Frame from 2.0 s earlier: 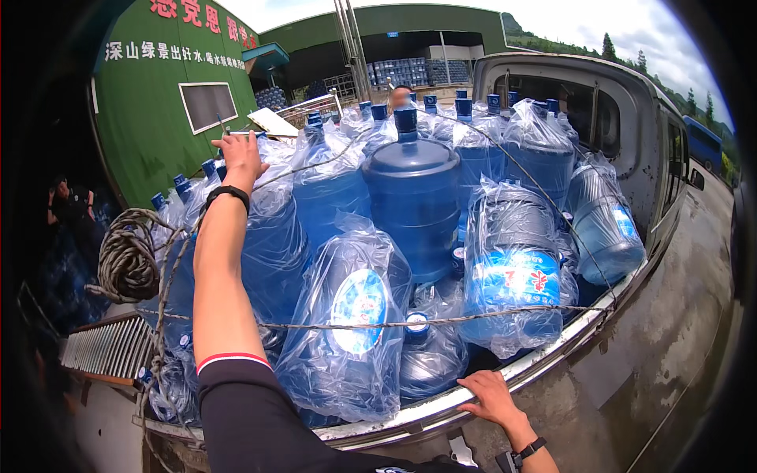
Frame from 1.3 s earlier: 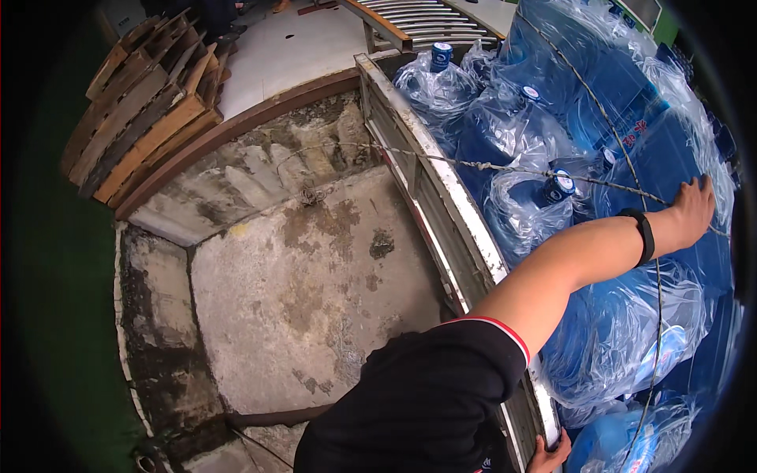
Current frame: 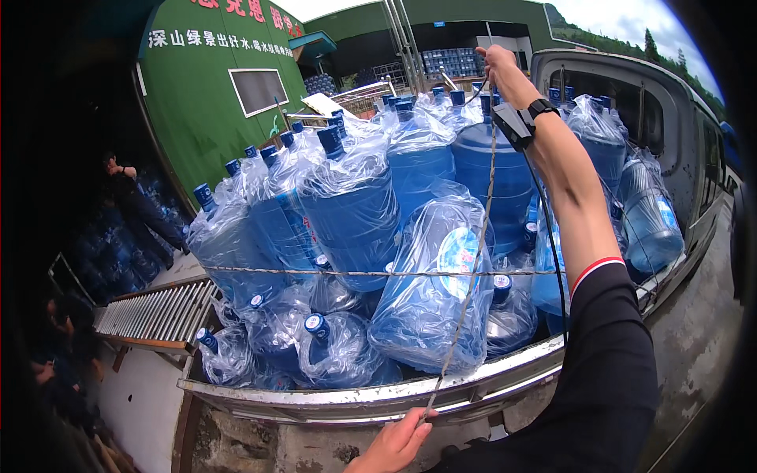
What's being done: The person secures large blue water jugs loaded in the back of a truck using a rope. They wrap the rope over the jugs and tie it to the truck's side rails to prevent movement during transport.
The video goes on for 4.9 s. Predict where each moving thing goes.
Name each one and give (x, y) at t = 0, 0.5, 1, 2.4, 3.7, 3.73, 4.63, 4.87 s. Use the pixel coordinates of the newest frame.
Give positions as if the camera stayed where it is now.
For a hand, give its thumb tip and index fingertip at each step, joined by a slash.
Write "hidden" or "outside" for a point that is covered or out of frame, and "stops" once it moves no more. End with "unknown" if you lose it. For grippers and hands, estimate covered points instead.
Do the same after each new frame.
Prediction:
long braided rope: (483, 236) (507, 225) (379, 226) (490, 310) (483, 379) (493, 376) (557, 350) (537, 371)
left hand: (430, 427)/(434, 415) (421, 436)/(421, 433) (434, 396)/(434, 396) (380, 469)/(395, 463) outside outside (542, 364)/(547, 367) (551, 375)/(551, 381)
right hand: (470, 39)/(456, 32) (489, 84)/(486, 93) (330, 77)/(324, 74) (493, 199)/(483, 193) (516, 396)/(506, 412) (525, 391)/(515, 407) (575, 350)/(577, 349) (581, 346)/(576, 349)

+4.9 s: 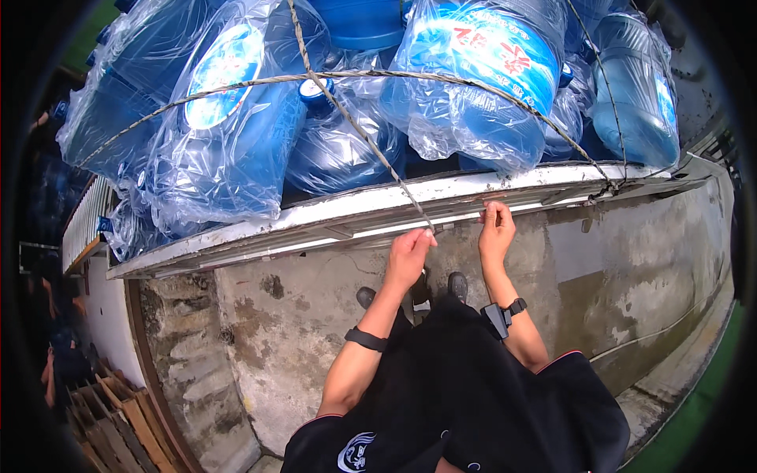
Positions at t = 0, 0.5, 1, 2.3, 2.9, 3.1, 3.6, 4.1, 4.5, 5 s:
long braided rope: (423, 216) (414, 197) (344, 387) (394, 303) (384, 373) (418, 252) (467, 202) (491, 198) (497, 189) (506, 214)
left hand: (428, 233)/(429, 241) (441, 324)/(444, 325) (339, 414)/(358, 421) (342, 187)/(354, 219) (373, 301)/(379, 319) (425, 271)/(432, 290) (473, 210)/(481, 226) (503, 223)/(507, 219) (508, 234)/(507, 223) (477, 235)/(479, 254)
right hand: (485, 204)/(479, 205) (428, 193)/(411, 221) (342, 291)/(337, 325) (401, 324)/(393, 333) (399, 350)/(392, 362) (441, 313)/(431, 319) (509, 259)/(510, 261) (497, 226)/(493, 207) (490, 207)/(493, 210) (513, 192)/(522, 197)

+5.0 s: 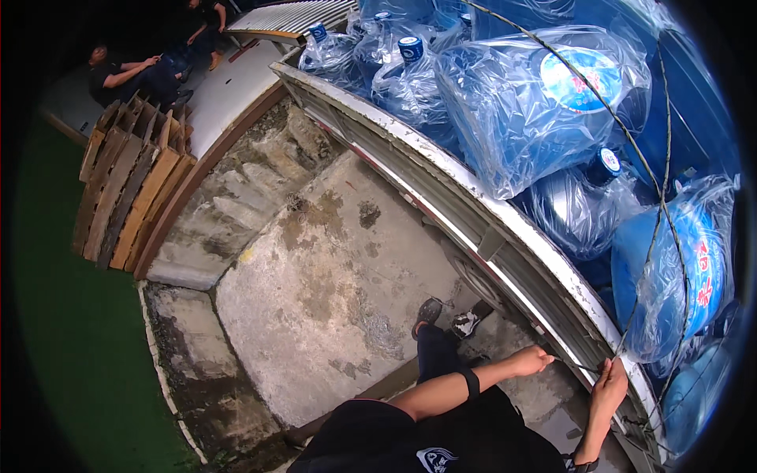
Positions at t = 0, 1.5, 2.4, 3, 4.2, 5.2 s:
long braided rope: (585, 368) (582, 341) (587, 337) (585, 339) (524, 373) (294, 245)
left hand: (552, 358)/(538, 370) (564, 362)/(557, 355) (539, 362)/(529, 354) (544, 365)/(534, 357) (468, 363)/(470, 360) (253, 209)/(251, 211)
right hand: (609, 360)/(607, 370) (606, 352)/(601, 359) (581, 332)/(579, 338) (580, 334)/(576, 340) (597, 354)/(591, 357) (532, 334)/(524, 333)

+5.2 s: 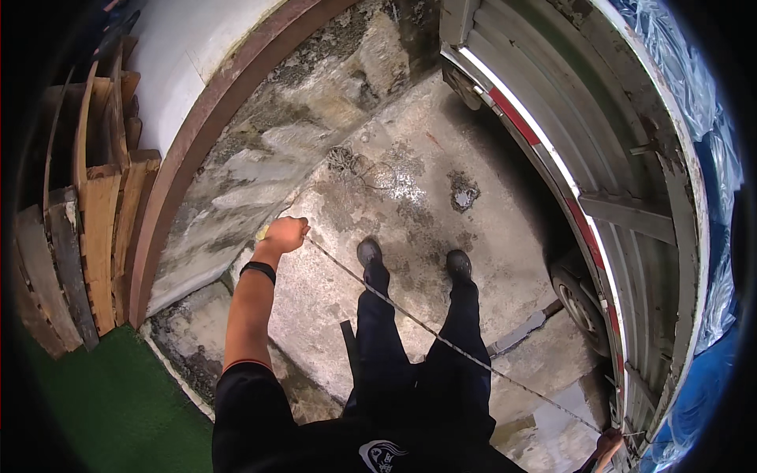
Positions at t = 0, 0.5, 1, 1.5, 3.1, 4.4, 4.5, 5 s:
long braided rope: (444, 341) (388, 221) (400, 225) hidden hidden hidden hidden hidden
left hand: (308, 230)/(304, 229) (349, 164)/(324, 158) (346, 184)/(342, 170) unknown

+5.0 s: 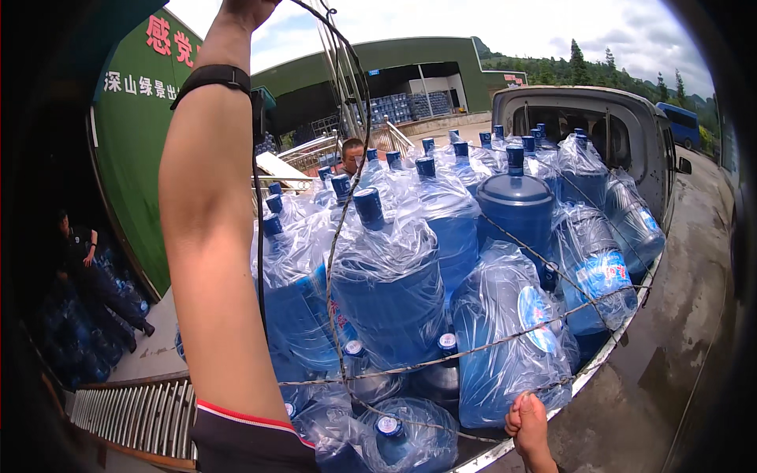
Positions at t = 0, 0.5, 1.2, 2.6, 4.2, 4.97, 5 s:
long braided rope: (334, 319) (320, 400) outside (445, 407) (466, 364) (477, 368) (474, 369)
left hand: outside (177, 36)/(190, 36) (94, 45)/(100, 44) outside (453, 299)/(455, 295) (433, 335)/(433, 330) (435, 338)/(435, 334)
right hand: (528, 394)/(517, 408) (525, 394)/(516, 409) (516, 390)/(506, 405) (518, 397)/(505, 414) (516, 377)/(498, 383) (537, 393)/(536, 381) (536, 387)/(539, 372)

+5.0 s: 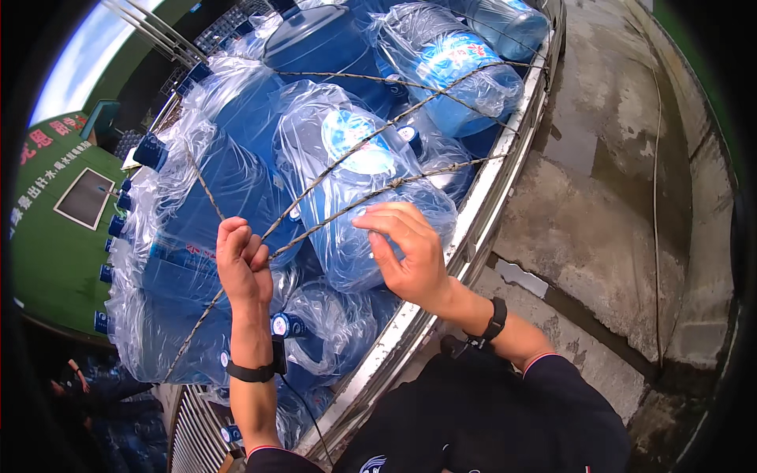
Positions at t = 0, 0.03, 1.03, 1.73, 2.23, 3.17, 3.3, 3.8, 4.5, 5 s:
long braided rope: (313, 229) (310, 233) (271, 202) (271, 274) (286, 281) (322, 276) (322, 277) (316, 279) (311, 272) (312, 255)
left hand: (241, 226)/(237, 221) (243, 228)/(240, 224) (133, 192)/(139, 188) (337, 311)/(312, 297) (348, 312)/(328, 288) (334, 275)/(330, 250) (334, 281)/(330, 250) (329, 276)/(330, 264) (328, 283)/(309, 271) (355, 356)/(334, 342)
right hand: (374, 235)/(362, 220) (374, 227)/(366, 206) (393, 265)/(410, 226) (414, 286)/(406, 282) (410, 284)/(394, 280) (415, 287)/(394, 273) (413, 288)/(390, 273) (427, 292)/(403, 285) (438, 302)/(424, 305) (453, 297)/(438, 296)

